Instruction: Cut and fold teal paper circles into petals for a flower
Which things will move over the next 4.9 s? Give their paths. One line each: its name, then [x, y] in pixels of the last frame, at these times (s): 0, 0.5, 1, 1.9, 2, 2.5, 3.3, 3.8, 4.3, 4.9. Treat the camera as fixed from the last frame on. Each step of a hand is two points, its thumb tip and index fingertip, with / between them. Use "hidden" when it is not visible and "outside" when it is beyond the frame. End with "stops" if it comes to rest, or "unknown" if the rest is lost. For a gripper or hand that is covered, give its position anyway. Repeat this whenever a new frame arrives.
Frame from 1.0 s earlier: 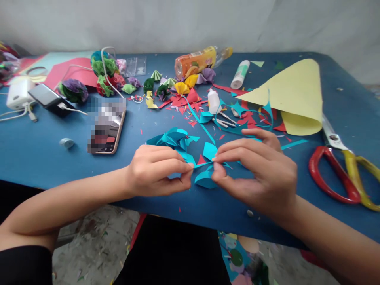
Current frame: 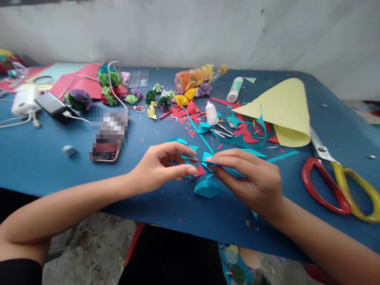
teal paper circle: [213, 165] [202, 163] [200, 163] [196, 171] [196, 171] [203, 176] [200, 175] [200, 175] [202, 186] [201, 187]
left hand: [198, 173]/[195, 157] [197, 163]/[195, 156] [194, 158]/[196, 151] [197, 161]/[195, 159] [197, 162]/[194, 160] [199, 171]/[205, 176] [200, 181]/[206, 178] [198, 180]/[207, 179] [193, 190]/[200, 188] [195, 188]/[202, 189]
right hand: [212, 164]/[205, 163] [210, 169]/[200, 161] [204, 173]/[200, 161] [218, 173]/[201, 166] [215, 177]/[197, 174] [204, 177]/[209, 164] [203, 174]/[206, 173] [203, 173]/[204, 173] [213, 187]/[203, 193] [211, 186]/[208, 187]

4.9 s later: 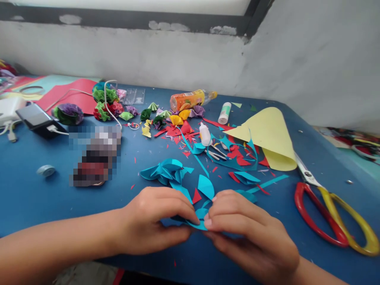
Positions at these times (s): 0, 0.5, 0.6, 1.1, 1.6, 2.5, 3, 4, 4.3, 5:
teal paper circle: [198, 224] [189, 211] [187, 209] [187, 204] [193, 199] [194, 200] [193, 198] [195, 197] [193, 198] [193, 192]
left hand: [191, 225]/[199, 226] [192, 219]/[195, 216] [189, 216]/[193, 210] [187, 210]/[189, 207] [193, 205]/[191, 203] [195, 204]/[191, 203] [189, 209]/[190, 203] [189, 208]/[184, 212] [188, 204]/[183, 213] [187, 205]/[183, 213]
right hand: [209, 223]/[206, 228] [203, 214]/[205, 218] [198, 207]/[202, 213] [196, 210]/[195, 206] [195, 206]/[197, 194] [196, 209]/[198, 197] [194, 208]/[201, 194] [197, 207]/[204, 186] [196, 206]/[208, 187] [210, 194]/[225, 172]

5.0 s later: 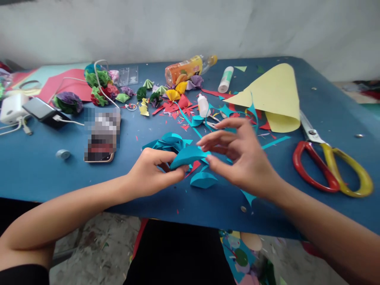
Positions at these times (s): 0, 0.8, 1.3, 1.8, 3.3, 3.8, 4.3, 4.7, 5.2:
teal paper circle: [190, 155] [198, 159] [195, 150] [191, 155] [191, 160] [192, 164] [192, 159] [190, 154] [188, 161]
left hand: [186, 167]/[183, 174] [188, 169]/[184, 177] [186, 167]/[177, 176] [188, 163]/[179, 165] [188, 163]/[188, 163] [189, 164]/[188, 165] [187, 159]/[186, 162] [180, 154]/[181, 158] [183, 161]/[185, 162]
right hand: [206, 155]/[218, 132] [201, 162]/[203, 139] [216, 136]/[233, 115] [203, 154]/[199, 155] [198, 160]/[195, 161] [198, 158]/[197, 163] [201, 152]/[200, 156] [215, 138]/[214, 141] [194, 159]/[194, 162]

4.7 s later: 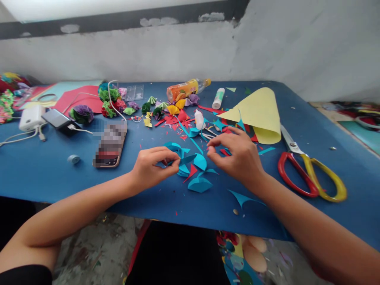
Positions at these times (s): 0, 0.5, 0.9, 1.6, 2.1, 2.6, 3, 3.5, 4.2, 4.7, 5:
teal paper circle: [187, 160] [185, 167] [188, 165] [187, 168] [188, 174] [185, 156] [188, 166] [191, 167] [191, 166] [187, 164] [188, 163]
left hand: [178, 160]/[179, 163] [181, 166]/[183, 168] [174, 158]/[174, 161] [185, 171]/[186, 172] [182, 170]/[181, 174] [169, 149]/[168, 155] [180, 158]/[178, 163] [182, 165]/[183, 165] [186, 175]/[192, 158] stops
right hand: [208, 147]/[207, 150] [191, 165]/[190, 167] [200, 159]/[200, 164] [194, 169]/[192, 173] [196, 168]/[196, 174] [204, 157]/[200, 151] [190, 183]/[187, 161] [190, 177]/[191, 162] [188, 176]/[190, 163] [190, 171]/[191, 154] [192, 169]/[192, 153]

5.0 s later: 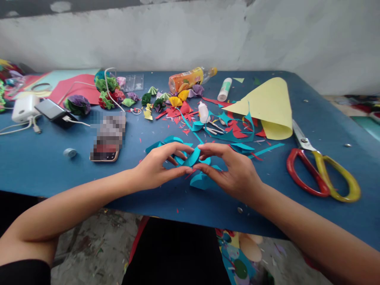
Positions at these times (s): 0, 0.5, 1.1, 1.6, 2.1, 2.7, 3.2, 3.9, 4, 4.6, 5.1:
left hand: [191, 170]/[193, 153] [180, 157]/[187, 160] [181, 158]/[193, 151] [182, 161]/[195, 160] [186, 164]/[194, 156] [185, 162]/[194, 161] [187, 159]/[197, 157] [189, 161]/[191, 161] [190, 162]/[192, 161] [192, 163]/[190, 161] [193, 166]/[191, 162]
right hand: [196, 165]/[197, 148] [208, 154]/[207, 140] [199, 159]/[197, 158] [198, 164]/[194, 165] [193, 164]/[193, 161] [192, 172]/[192, 163] [193, 164]/[190, 161] [193, 163]/[190, 164] [194, 163]/[191, 163] [195, 162]/[193, 164] [195, 162]/[193, 166]

